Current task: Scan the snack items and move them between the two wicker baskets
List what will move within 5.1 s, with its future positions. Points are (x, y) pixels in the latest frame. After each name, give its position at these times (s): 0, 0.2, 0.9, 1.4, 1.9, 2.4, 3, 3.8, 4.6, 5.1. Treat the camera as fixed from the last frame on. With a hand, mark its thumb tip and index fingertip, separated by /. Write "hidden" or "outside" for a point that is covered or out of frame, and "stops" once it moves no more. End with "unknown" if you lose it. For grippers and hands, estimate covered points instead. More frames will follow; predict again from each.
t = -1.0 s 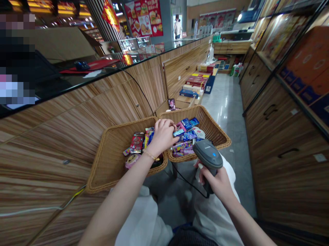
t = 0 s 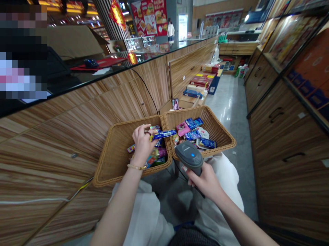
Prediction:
gray barcode scanner: (189, 158) (186, 159) (187, 158) (189, 158) (193, 158) (205, 158) (207, 158) (207, 158) (197, 158) (195, 159)
blue and yellow snack pack: (163, 135) (163, 135) (164, 136) (159, 129) (145, 133) (141, 154) stops
light blue snack packet: (191, 123) (191, 123) (191, 123) (191, 123) (191, 123) (191, 123) (190, 122) (189, 120) (166, 134) (165, 134)
left hand: (155, 136)/(156, 134) (155, 136)/(155, 134) (156, 138)/(156, 135) (154, 134)/(151, 133) (148, 131)/(146, 130) (180, 131)/(177, 125) (196, 128)/(193, 123) (187, 121)/(186, 119) (158, 135)/(157, 137) (158, 138)/(157, 132)
right hand: (186, 170)/(189, 172) (184, 171)/(187, 173) (185, 170)/(187, 172) (185, 170)/(189, 173) (188, 170)/(191, 174) (198, 168)/(201, 173) (200, 167)/(203, 172) (199, 168)/(202, 172) (190, 169)/(195, 176) (188, 169)/(191, 175)

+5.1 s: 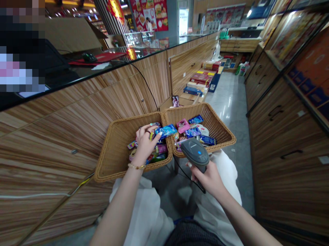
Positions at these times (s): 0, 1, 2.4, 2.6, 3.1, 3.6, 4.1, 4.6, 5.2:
gray barcode scanner: (195, 155) (187, 154) (213, 153) (216, 153) (216, 151) (215, 152) (207, 153) (196, 153) (187, 153)
light blue snack packet: (166, 131) (166, 131) (137, 141) stops
pink cartoon candy box: (183, 126) (183, 126) (183, 126) (183, 126) (181, 124) (178, 123) (175, 122) (170, 128) (170, 128)
left hand: (159, 134)/(158, 129) (159, 136)/(160, 130) (176, 131)/(176, 126) (183, 128)/(183, 124) (190, 126)/(186, 121) (185, 120)/(183, 118) (171, 126)/(169, 121) (163, 131)/(163, 125) (163, 132)/(163, 125)
right hand: (189, 165)/(191, 170) (184, 167)/(187, 170) (203, 160)/(202, 163) (206, 160)/(204, 162) (206, 158)/(204, 162) (205, 158)/(204, 163) (198, 160)/(199, 166) (189, 163)/(192, 167) (184, 166)/(187, 170)

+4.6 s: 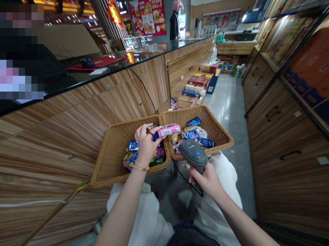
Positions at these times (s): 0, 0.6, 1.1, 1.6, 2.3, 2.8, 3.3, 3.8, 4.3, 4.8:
gray barcode scanner: (194, 156) (185, 156) (190, 158) (199, 158) (217, 155) (217, 154) (216, 154) (212, 154) (192, 156) (185, 154)
pink cartoon candy box: (168, 131) (168, 131) (159, 125) (145, 136) (139, 146) stops
dark blue snack packet: (191, 135) (191, 135) (191, 135) (191, 135) (191, 135) (194, 132) (191, 130) (189, 122) (166, 131) (165, 133)
left hand: (161, 134)/(161, 128) (161, 135)/(160, 128) (156, 132)/(151, 127) (150, 131)/(145, 126) (188, 138)/(185, 130) (190, 138)/(190, 134) (186, 129)/(187, 130) (181, 126)/(182, 123) (163, 135)/(162, 130) (162, 136)/(161, 131)
right hand: (187, 166)/(190, 171) (182, 169)/(185, 174) (185, 170)/(186, 172) (191, 168)/(194, 172) (207, 160)/(205, 164) (207, 159)/(205, 163) (206, 159)/(205, 163) (202, 160)/(203, 168) (185, 165)/(189, 169) (180, 165)/(183, 168)

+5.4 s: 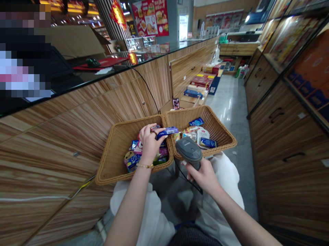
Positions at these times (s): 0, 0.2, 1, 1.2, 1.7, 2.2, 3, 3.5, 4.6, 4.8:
gray barcode scanner: (189, 153) (191, 155) (214, 160) (218, 160) (224, 161) (225, 162) (196, 155) (191, 153) (216, 154) (216, 154)
dark blue snack packet: (168, 132) (165, 129) (147, 131) (147, 131) (147, 131) (147, 131) hidden hidden hidden hidden
dark blue snack packet: (208, 143) (208, 143) (208, 143) (208, 143) (208, 143) (206, 137) (171, 129) (171, 129) (143, 137) (143, 137)
left hand: (165, 136)/(164, 130) (162, 133)/(160, 129) (180, 134)/(182, 128) (196, 140)/(199, 133) (201, 144)/(201, 139) (200, 143)/(199, 137) (167, 134)/(164, 131) (166, 133)/(164, 130) (167, 134)/(166, 127) (178, 139)/(177, 136)
right hand: (184, 164)/(188, 167) (186, 165)/(189, 169) (204, 167)/(202, 170) (208, 165)/(204, 168) (212, 165)/(208, 169) (214, 165)/(209, 169) (190, 166)/(193, 170) (186, 165)/(187, 168) (206, 160)/(204, 164) (205, 159)/(204, 164)

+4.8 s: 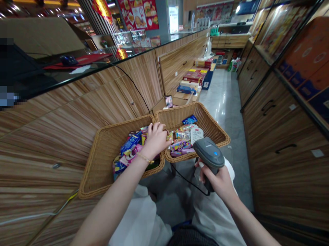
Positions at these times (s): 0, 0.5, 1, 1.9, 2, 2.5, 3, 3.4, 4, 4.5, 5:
gray barcode scanner: (209, 156) (206, 156) (204, 156) (193, 157) (189, 158) (182, 157) (180, 156) (181, 157) (191, 155) (212, 148) (217, 147)
clear tube of colorful candy: (170, 137) hidden hidden (157, 135) (156, 136) (155, 136) (155, 136) (155, 136) (126, 136) (124, 138) (123, 140)
left hand: (170, 141)/(169, 137) (179, 148)/(178, 143) (175, 132)/(176, 132) (139, 142)/(143, 137) (138, 143)/(140, 137) (137, 143)/(139, 137) (137, 143)/(139, 137) (137, 143)/(139, 138) (126, 141)/(124, 138) (143, 137)/(143, 133) (175, 137)/(177, 132)
right hand: (198, 163)/(197, 167) (196, 164)/(195, 170) (194, 164)/(194, 169) (185, 168)/(188, 173) (182, 169)/(186, 173) (177, 169)/(182, 173) (175, 168)/(180, 172) (176, 168)/(181, 172) (183, 167)/(187, 170) (201, 154)/(200, 160) (206, 151)/(204, 158)

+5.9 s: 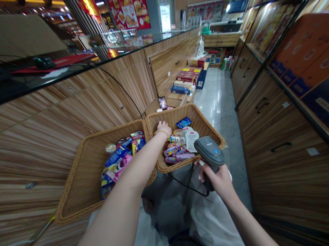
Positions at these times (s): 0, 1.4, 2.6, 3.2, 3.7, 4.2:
gray barcode scanner: (210, 154) (190, 166) (173, 173) (175, 171) (172, 171) (171, 170)
clear tube of colorful candy: hidden (148, 146) (142, 145) stops
right hand: (199, 162)/(198, 170) (180, 179)/(184, 184) (169, 189)/(174, 193) (170, 185)/(174, 189) stops

